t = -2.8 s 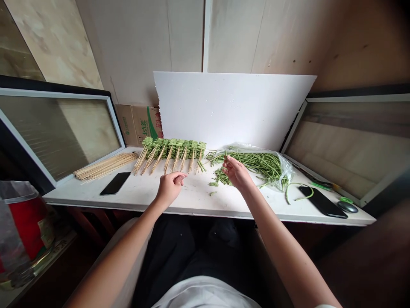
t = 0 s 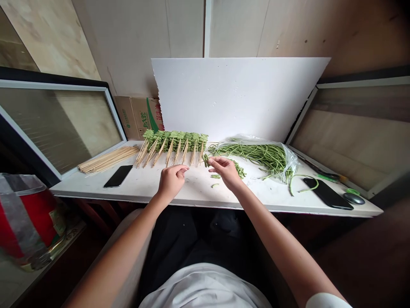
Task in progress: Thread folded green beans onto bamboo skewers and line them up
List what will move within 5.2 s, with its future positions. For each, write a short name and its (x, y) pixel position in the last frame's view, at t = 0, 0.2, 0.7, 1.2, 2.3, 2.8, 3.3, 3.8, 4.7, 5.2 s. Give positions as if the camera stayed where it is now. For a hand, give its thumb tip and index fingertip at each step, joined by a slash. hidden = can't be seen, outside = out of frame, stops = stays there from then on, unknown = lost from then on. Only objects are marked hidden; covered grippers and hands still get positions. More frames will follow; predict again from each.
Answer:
short green bean piece: hidden hidden (215, 177) (226, 155) (224, 154) (223, 155) (223, 153) (222, 155) (205, 155) (205, 156)
right hand: (210, 161)/(209, 162) (211, 175)/(211, 172) (213, 178)/(213, 178) (228, 152)/(224, 154) (227, 151)/(222, 154) (225, 152)/(222, 155) (225, 151)/(222, 152) (223, 152)/(222, 154) (215, 177)/(215, 177) (217, 177)/(216, 176)

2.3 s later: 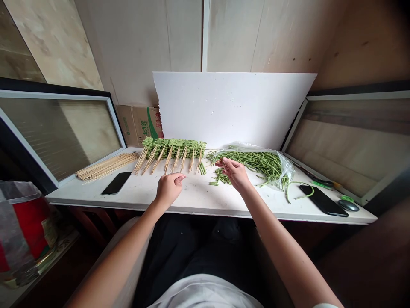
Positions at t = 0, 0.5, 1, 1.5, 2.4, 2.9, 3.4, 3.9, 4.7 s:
short green bean piece: (221, 162) (220, 162) (220, 161) (219, 163) (202, 162) (203, 163) (204, 164) hidden hidden
short green bean piece: hidden hidden hidden hidden (213, 182) (215, 181) (223, 167) (230, 158) (224, 159)
right hand: (223, 158)/(219, 161) (222, 159)/(219, 162) (222, 158)/(219, 160) (220, 160)/(219, 162) (213, 184)/(213, 184) (215, 184)/(213, 183) (221, 166)/(222, 169) (230, 157)/(229, 160) (226, 159)/(223, 159)

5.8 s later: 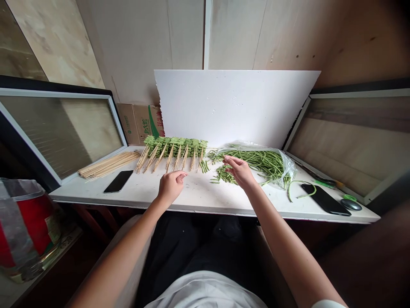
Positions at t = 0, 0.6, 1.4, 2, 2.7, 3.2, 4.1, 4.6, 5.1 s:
short green bean piece: (224, 159) (223, 159) (210, 166) (206, 162) (205, 159) hidden hidden hidden hidden
short green bean piece: hidden hidden hidden (214, 181) (226, 159) (226, 157) (224, 160) (224, 160) (222, 163)
right hand: (225, 158)/(223, 159) (225, 158)/(223, 158) (212, 166)/(212, 169) (214, 182)/(213, 183) (225, 160)/(224, 159) (227, 157)/(224, 158) (226, 158)/(224, 158) (226, 159)/(224, 159) (224, 161)/(222, 162)

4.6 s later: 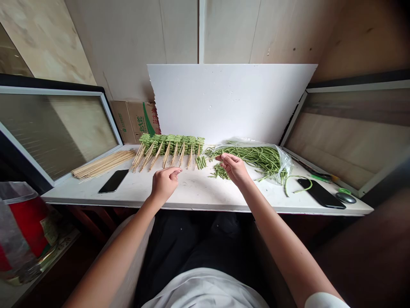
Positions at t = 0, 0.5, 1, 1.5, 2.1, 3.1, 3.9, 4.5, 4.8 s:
short green bean piece: (220, 157) (218, 160) (210, 163) (202, 158) (201, 156) hidden hidden hidden hidden
short green bean piece: hidden hidden hidden (212, 171) (217, 160) (219, 155) stops
right hand: (222, 155)/(221, 155) (220, 158)/(219, 159) (212, 164)/(212, 165) (211, 170)/(209, 171) (217, 160)/(217, 162) (221, 154)/(217, 155) stops

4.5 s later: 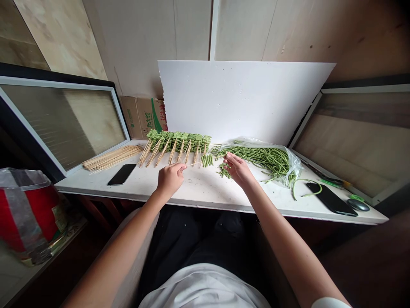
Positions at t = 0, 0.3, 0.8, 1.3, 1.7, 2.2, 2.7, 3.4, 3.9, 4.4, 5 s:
short green bean piece: (225, 156) (226, 156) (226, 157) (226, 157) (225, 157) (220, 154) (213, 155) (212, 159) hidden hidden hidden
short green bean piece: hidden hidden hidden hidden hidden hidden hidden (224, 171) (225, 165) (232, 155) (228, 156)
right hand: (227, 155)/(226, 154) (227, 156)/(227, 155) (226, 156)/(226, 156) (228, 155)/(228, 156) (224, 155)/(225, 159) (223, 155)/(222, 154) (235, 156)/(232, 152) (227, 172)/(221, 171) (225, 166)/(224, 168) (232, 157)/(232, 155) (230, 156)/(229, 157)

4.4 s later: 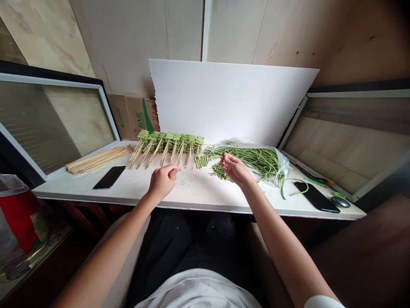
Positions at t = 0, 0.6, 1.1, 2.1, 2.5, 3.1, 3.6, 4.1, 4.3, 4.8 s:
short green bean piece: (224, 156) (220, 158) (220, 156) (219, 159) (220, 159) (219, 161) (216, 163) (212, 165) stops
right hand: (224, 158)/(224, 156) (222, 157)/(221, 158) (223, 157)/(220, 158) (221, 157)/(219, 160) (222, 157)/(220, 159) (219, 159)/(219, 164) (217, 161)/(217, 165) (213, 164)/(213, 167) (211, 164)/(211, 167) (213, 164)/(212, 164)

